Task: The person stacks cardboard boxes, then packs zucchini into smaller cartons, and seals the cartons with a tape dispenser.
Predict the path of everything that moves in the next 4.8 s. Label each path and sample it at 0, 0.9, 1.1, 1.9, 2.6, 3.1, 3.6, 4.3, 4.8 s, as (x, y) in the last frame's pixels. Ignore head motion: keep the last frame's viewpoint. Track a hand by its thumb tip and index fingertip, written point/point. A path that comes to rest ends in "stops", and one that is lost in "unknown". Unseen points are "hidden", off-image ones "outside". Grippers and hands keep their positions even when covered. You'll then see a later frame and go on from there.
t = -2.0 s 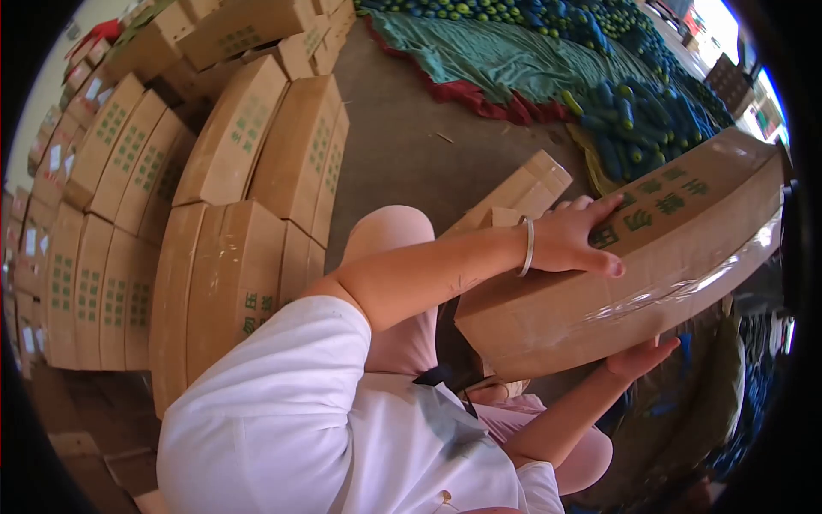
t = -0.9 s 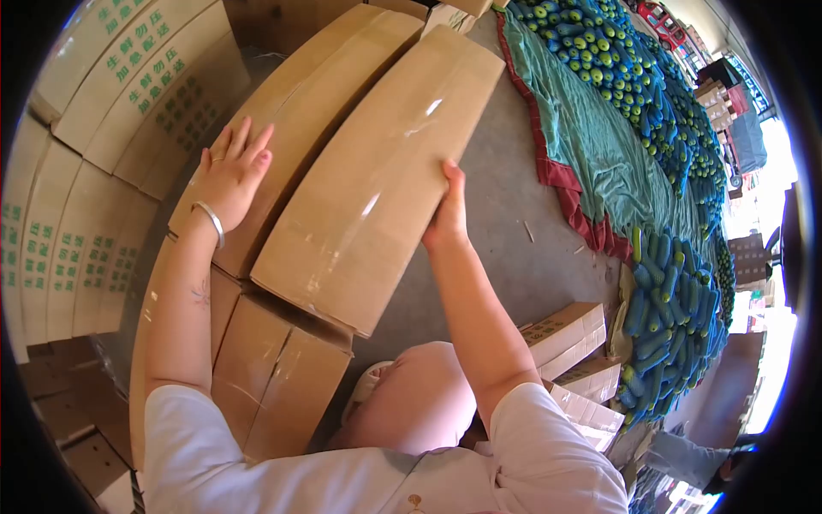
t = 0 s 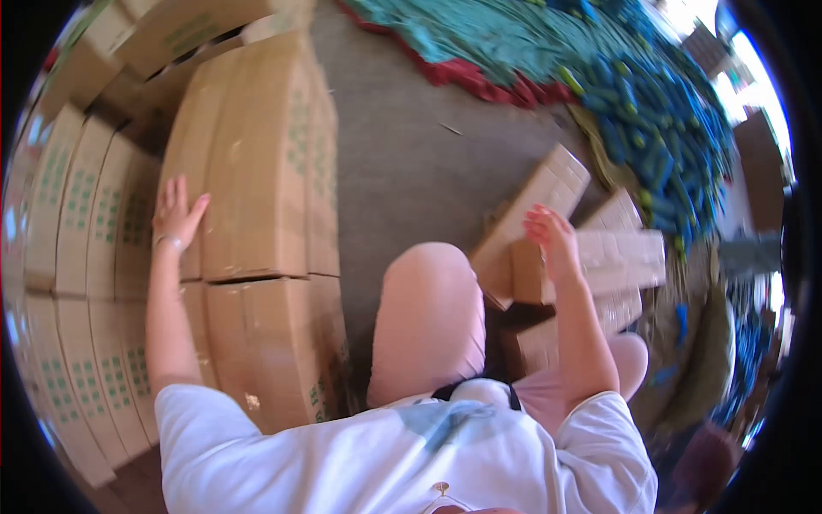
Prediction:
long cardboard box with green print: (595, 263) (600, 266) (607, 280) (653, 260) (448, 107) (167, 166) (162, 174) (167, 171) (174, 144)
left hand: (208, 199)/(181, 175) (568, 245)/(568, 200) (579, 275)/(572, 248) (653, 281)/(649, 227) (365, 221)/(300, 92) (91, 196)/(120, 166) (94, 185)/(114, 160) (72, 222)/(77, 207) (27, 212)/(30, 199)
right hand: (541, 211)/(534, 206) (602, 275)/(592, 290) (608, 294)/(594, 297) (674, 295)/(657, 271) (555, 153)/(485, 109) (165, 134)/(199, 129) (145, 229)/(184, 164) (309, 174)/(313, 151) (564, 275)/(575, 283)

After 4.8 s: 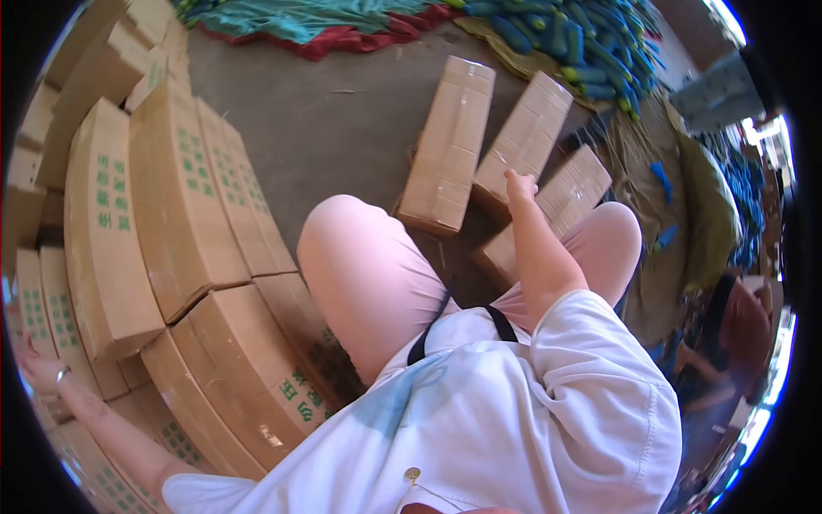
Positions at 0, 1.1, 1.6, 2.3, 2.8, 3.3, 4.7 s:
long cardboard box with green print: (555, 208) (563, 223) (556, 224) (679, 171) (665, 257) (186, 156) (152, 189)
right hand: (505, 174)/(523, 178) (578, 247)/(558, 251) (574, 247)/(555, 247) (650, 185)/(626, 152) (716, 238)/(670, 150) (197, 82)/(185, 99) (579, 174)/(575, 167)

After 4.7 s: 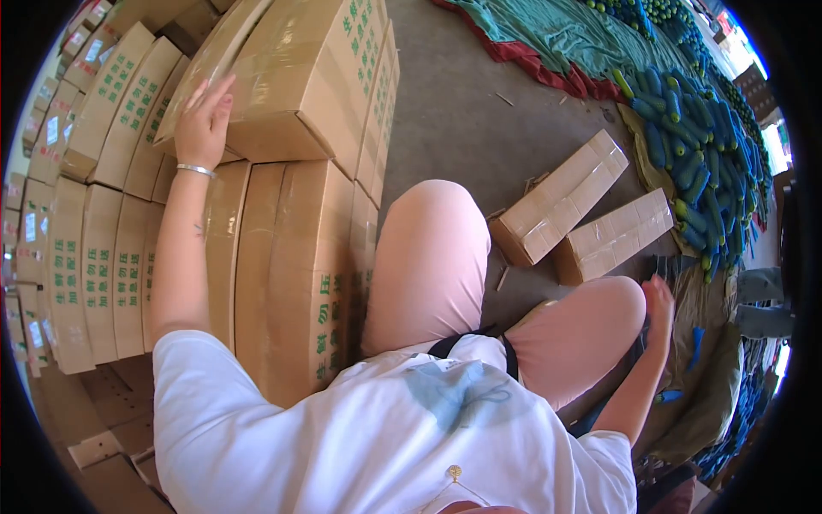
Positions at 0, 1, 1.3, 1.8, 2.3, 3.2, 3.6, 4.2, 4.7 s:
left hand: (227, 95)/(232, 77) (250, 102)/(246, 82) (329, 135)/(282, 81) (322, 131)/(283, 87) (322, 133)/(285, 86) (306, 122)/(275, 84) (306, 104)/(281, 70) (599, 268)/(600, 266) (594, 296)/(595, 298)
right hand: (651, 280)/(649, 275) (602, 364)/(597, 356) (607, 359)/(600, 350) (595, 336)/(585, 328) (617, 322)/(613, 305) (588, 358)/(585, 348) (602, 332)/(597, 327) (609, 311)/(605, 304) (622, 307)/(622, 306)

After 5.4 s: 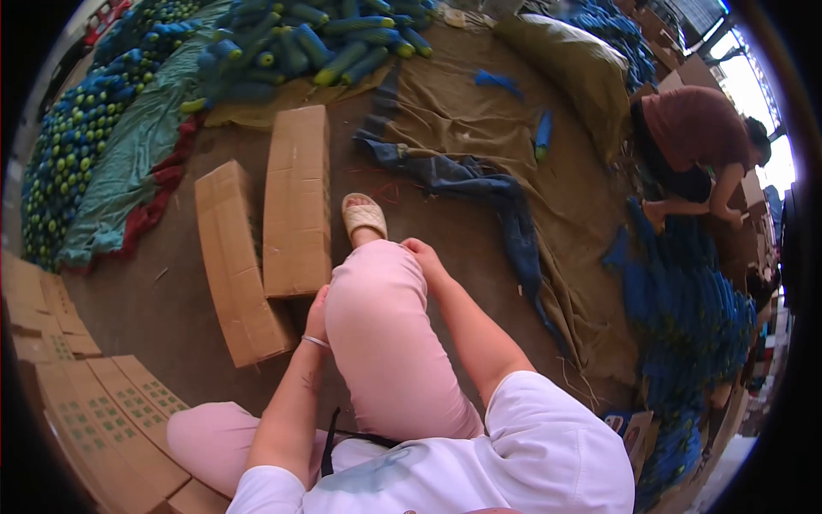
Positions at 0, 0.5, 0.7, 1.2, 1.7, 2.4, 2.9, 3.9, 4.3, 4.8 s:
left hand: (338, 287)/(341, 286) (315, 273)/(319, 273) (310, 291)/(307, 290) (360, 394)/(353, 396) (347, 359)/(347, 353) (346, 341)/(342, 337) (337, 379)/(331, 370) (349, 371)/(351, 351) (258, 335)/(262, 331) (158, 362)/(194, 324)
right hand: (393, 247)/(392, 250) (408, 254)/(407, 258) (406, 285)/(408, 289) (465, 389)/(467, 385) (458, 358)/(455, 354) (416, 296)/(412, 290) (420, 327)/(414, 319) (413, 329)/(405, 327) (520, 274)/(520, 276) (563, 206)/(521, 194)

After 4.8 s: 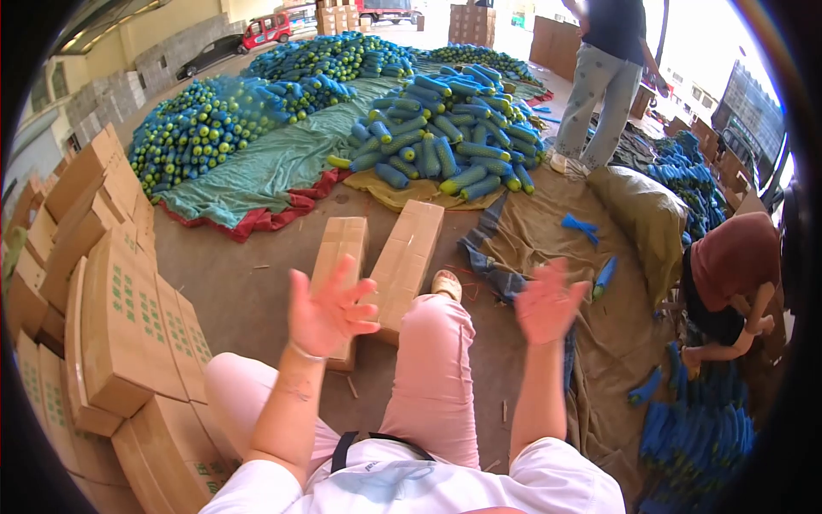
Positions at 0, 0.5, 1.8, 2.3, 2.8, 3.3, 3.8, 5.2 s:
left hand: (302, 275)/(349, 266) (332, 288)/(368, 286) (130, 460)/(137, 447) (138, 441)/(145, 433) (188, 368)/(194, 365) (202, 406)/(197, 411) (243, 420)/(240, 420) (241, 403)/(232, 401)
right hand: (579, 292)/(550, 273) (532, 328)/(510, 330) (372, 331)/(362, 325) (293, 368)/(297, 370) (315, 379)/(311, 381) (288, 389)/(289, 388) (317, 414)/(310, 406) (304, 402)/(300, 394)

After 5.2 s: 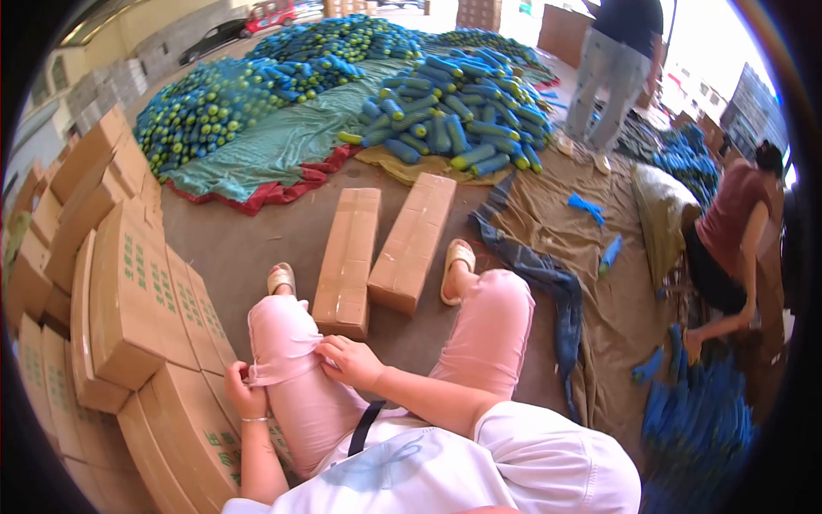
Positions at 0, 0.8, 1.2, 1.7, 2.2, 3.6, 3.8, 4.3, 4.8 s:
left hand: (257, 367)/(249, 366) (284, 410)/(278, 410) (262, 391)/(258, 391) (276, 377)/(277, 368) (278, 394)/(278, 385) (232, 355)/(242, 354) (163, 319)/(185, 307) (268, 331)/(283, 330) (229, 355)/(246, 354)
right hand: (325, 363)/(321, 354) (344, 394)/(346, 388) (339, 378)/(337, 366) (340, 353)/(339, 347) (344, 367)/(341, 354) (467, 293)/(448, 299) (476, 296)/(458, 303) (480, 298)/(451, 309) (483, 299)/(456, 308)

